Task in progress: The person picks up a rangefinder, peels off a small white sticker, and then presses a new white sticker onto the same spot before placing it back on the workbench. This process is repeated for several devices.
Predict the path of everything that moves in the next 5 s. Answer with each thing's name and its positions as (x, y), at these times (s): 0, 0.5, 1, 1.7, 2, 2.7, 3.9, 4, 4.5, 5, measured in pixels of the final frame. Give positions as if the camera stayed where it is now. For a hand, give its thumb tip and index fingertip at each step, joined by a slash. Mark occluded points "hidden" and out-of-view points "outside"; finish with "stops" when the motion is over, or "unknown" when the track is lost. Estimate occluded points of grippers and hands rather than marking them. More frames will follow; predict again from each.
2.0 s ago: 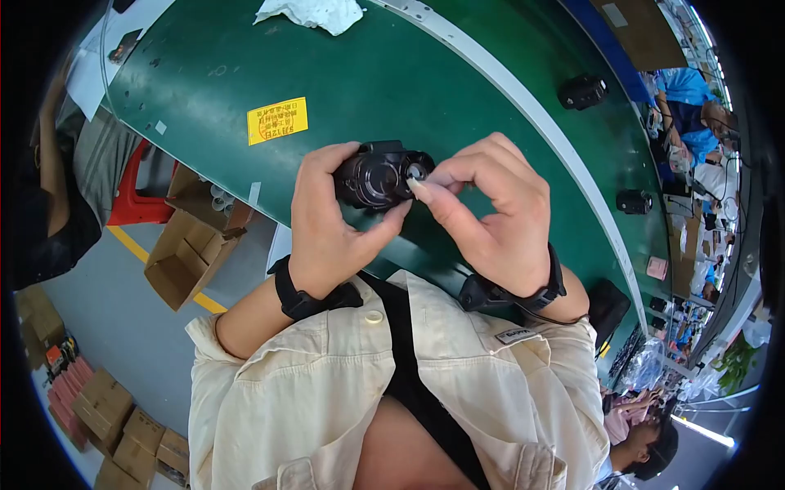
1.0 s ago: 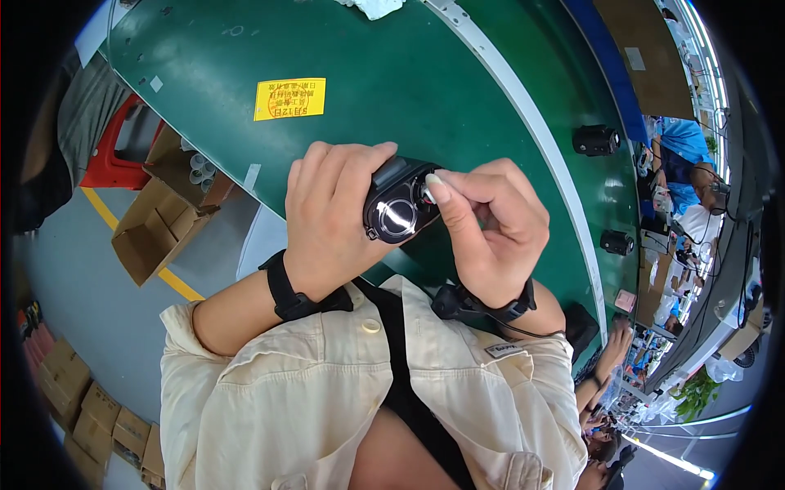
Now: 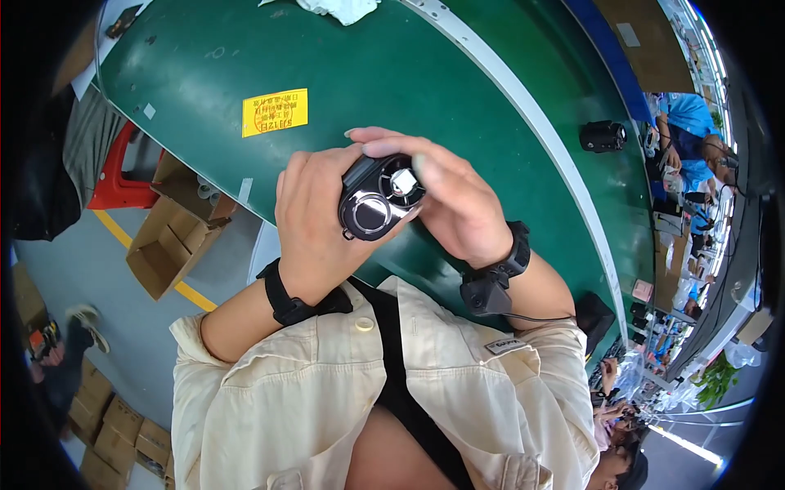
black rangefinder: (381, 196) (368, 199) (389, 213) (389, 216) (396, 218) (392, 227) (465, 173) (609, 125) (628, 119) (650, 175)
left hand: (398, 206)/(367, 153) (393, 209)/(356, 152) (415, 245)/(389, 159) (406, 227)/(377, 155) (411, 229)/(383, 156) (403, 243)/(378, 167) (397, 252)/(344, 133) (392, 245)/(336, 123) (375, 220)/(330, 100) (511, 137)/(544, 101)
right hand: (422, 154)/(375, 138) (402, 174)/(355, 152) (415, 184)/(357, 137) (388, 197)/(354, 134) (385, 205)/(344, 137) (363, 218)/(341, 138) (430, 130)/(396, 114) (528, 75)/(503, 61) (597, 84)/(574, 70) (607, 93)/(620, 98)

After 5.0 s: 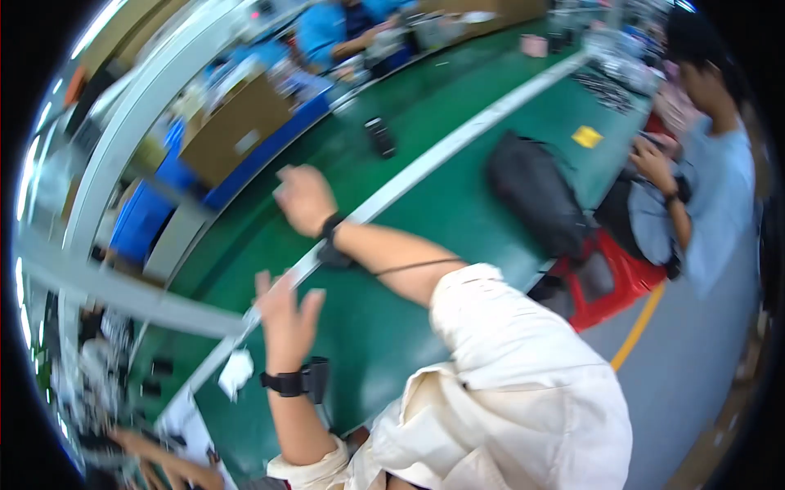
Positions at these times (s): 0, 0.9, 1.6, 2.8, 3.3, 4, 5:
black rangefinder: (286, 216) (357, 208) stops
right hand: (280, 194)/(283, 176) (306, 250)/(311, 256) (303, 251)/(320, 256) (311, 256)/(320, 256) (310, 254)/(319, 254) (311, 258)/(318, 257) (323, 323)/(290, 289)

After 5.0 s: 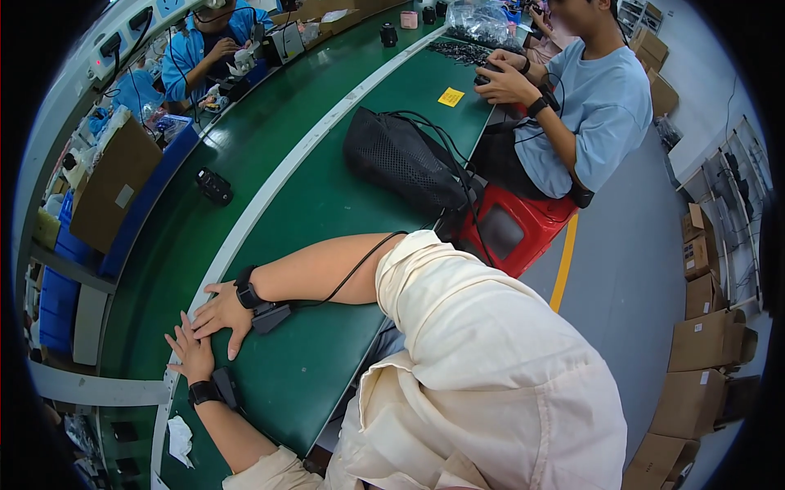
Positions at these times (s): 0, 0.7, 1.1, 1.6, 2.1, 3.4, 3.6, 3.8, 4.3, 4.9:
right hand: (236, 360)/(197, 336) (206, 329)/(199, 318) (188, 380)/(166, 379) outside (154, 433)/(137, 455) (246, 460)/(220, 479) (228, 458)/(203, 470) (256, 486)/outside (242, 453)/(214, 484) outside

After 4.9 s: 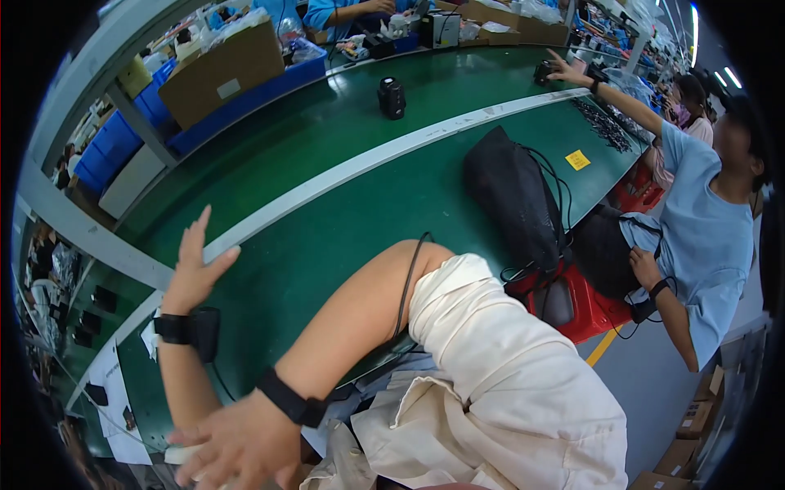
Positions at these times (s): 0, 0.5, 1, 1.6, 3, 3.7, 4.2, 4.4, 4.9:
black rangefinder: (90, 322) (90, 322) (90, 322) (90, 322) (106, 292) (131, 414) (177, 406) (192, 405) (215, 428)
left hand: (232, 255)/(206, 210) (216, 233)/(206, 211) (55, 250)/(75, 229) (97, 380)/(96, 368) (98, 284)/(99, 291) (140, 415)/(120, 403) (205, 398)/(157, 399) (222, 401)/(186, 387) (212, 438)/(202, 381)
right hand: outside (187, 436)/(158, 443) (246, 476)/(218, 474) (242, 395)/(200, 385) (171, 335)/(150, 278) (96, 280)/(67, 266) (172, 411)/(140, 395) (185, 401)/(167, 395) (190, 404)/(183, 403)

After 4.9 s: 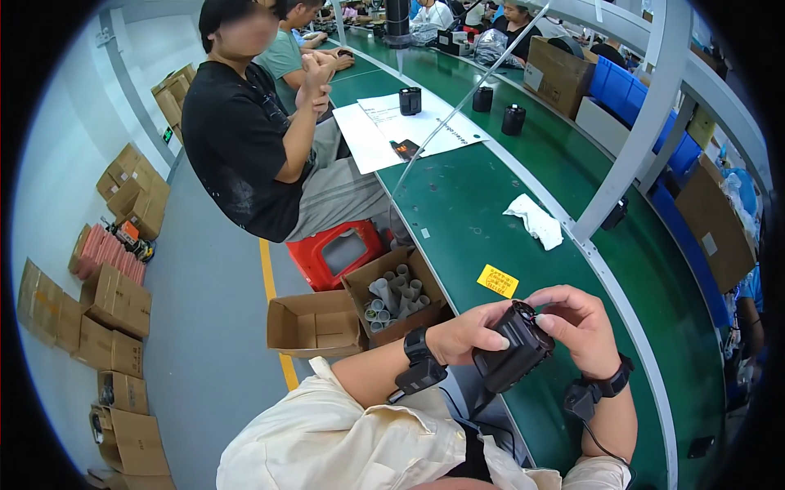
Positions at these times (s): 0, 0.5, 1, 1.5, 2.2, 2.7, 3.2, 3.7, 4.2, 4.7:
black rangefinder: (513, 347) (520, 328) (522, 327) (520, 337) (510, 352) (519, 343) (506, 338) (526, 351) (520, 334) (509, 343)
left hand: (503, 344)/(536, 313) (504, 295)/(533, 302) (508, 296)/(541, 307) (482, 334)/(525, 307) (490, 367)/(517, 312) (512, 382)/(502, 297) (507, 378)/(499, 298) (508, 387)/(508, 308) (516, 362)/(500, 302) (512, 368)/(508, 313)
right hand: (540, 322)/(532, 305) (549, 296)/(551, 297) (555, 292)/(554, 301) (546, 295)/(544, 306) (546, 330)/(543, 324) (539, 323)/(541, 316) (532, 344)/(532, 313) (532, 329)/(504, 296) (529, 314)/(497, 288) (521, 329)/(500, 303)

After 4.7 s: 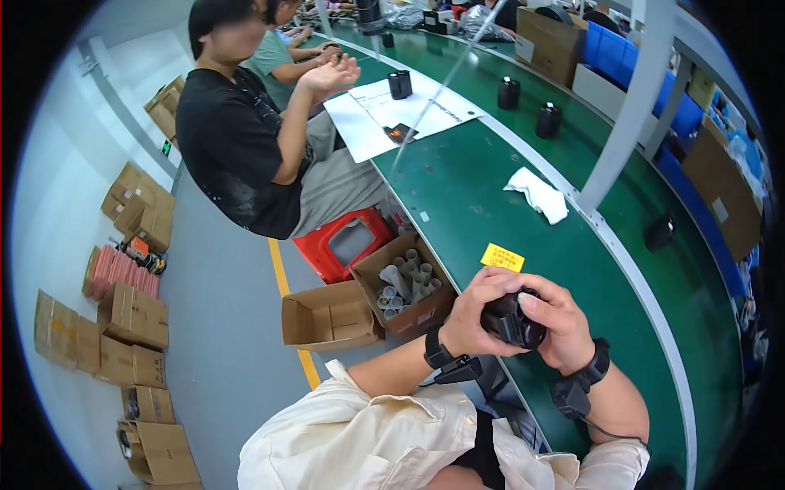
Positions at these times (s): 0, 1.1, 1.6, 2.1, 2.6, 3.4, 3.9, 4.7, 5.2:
black rangefinder: (515, 318) (540, 298) (536, 307) (536, 302) (540, 297) (658, 226) (659, 235) (670, 244) (670, 244)
black rangefinder: (548, 119) (548, 119) (548, 119) (548, 119) (548, 119) (548, 119) (548, 119) (548, 119) (639, 171)
left hand: (523, 344)/(513, 287) (541, 324)/(535, 277) (540, 327)/(535, 283) (536, 327)/(531, 278) (538, 326)/(536, 275) (530, 330)/(519, 254) (528, 334)/(514, 257) (535, 333)/(522, 262) (531, 333)/(517, 265)
right hand: (527, 303)/(503, 277) (517, 315)/(537, 266) (516, 316)/(533, 277) (513, 310)/(534, 281) (521, 303)/(534, 277) (658, 206)/(658, 212) (659, 216)/(656, 220) (598, 157)/(608, 138) (627, 184)/(651, 155)

